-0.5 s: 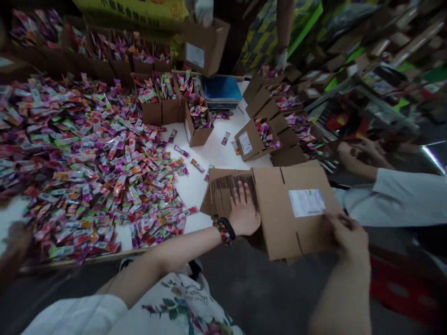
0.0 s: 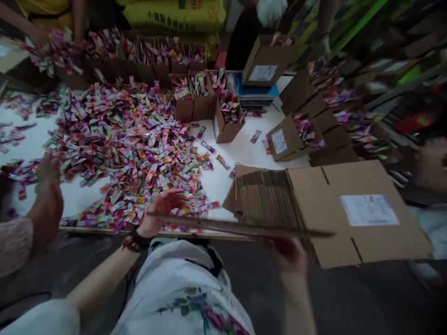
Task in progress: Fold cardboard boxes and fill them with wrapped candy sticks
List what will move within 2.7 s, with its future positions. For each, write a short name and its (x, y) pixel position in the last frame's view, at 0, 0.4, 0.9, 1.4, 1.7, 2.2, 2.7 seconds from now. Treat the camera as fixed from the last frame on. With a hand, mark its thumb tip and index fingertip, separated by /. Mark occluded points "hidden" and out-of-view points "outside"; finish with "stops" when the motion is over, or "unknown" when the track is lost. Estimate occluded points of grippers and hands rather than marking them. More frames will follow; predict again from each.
labeled folding cardboard box: hidden (196, 228) (154, 186) (186, 206) (177, 207) (183, 215) (196, 218)
left hand: (162, 194)/(183, 195) (133, 218)/(159, 214) (105, 186)/(129, 183) (156, 203)/(158, 199) (155, 206)/(156, 193) (171, 211)/(175, 202) (193, 241)/(189, 205)

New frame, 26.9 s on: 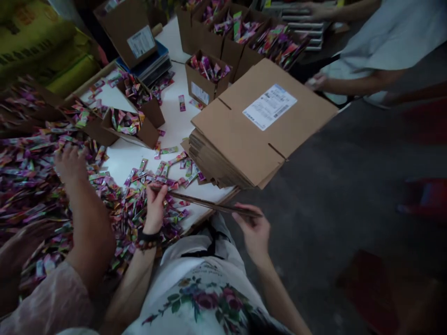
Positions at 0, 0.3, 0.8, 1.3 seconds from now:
labeled folding cardboard box: (206, 203) (197, 208) (181, 221) (188, 217)
right hand: (240, 211)/(242, 207) (230, 206)/(228, 207) (196, 231)/(193, 209) (192, 223)/(183, 207)

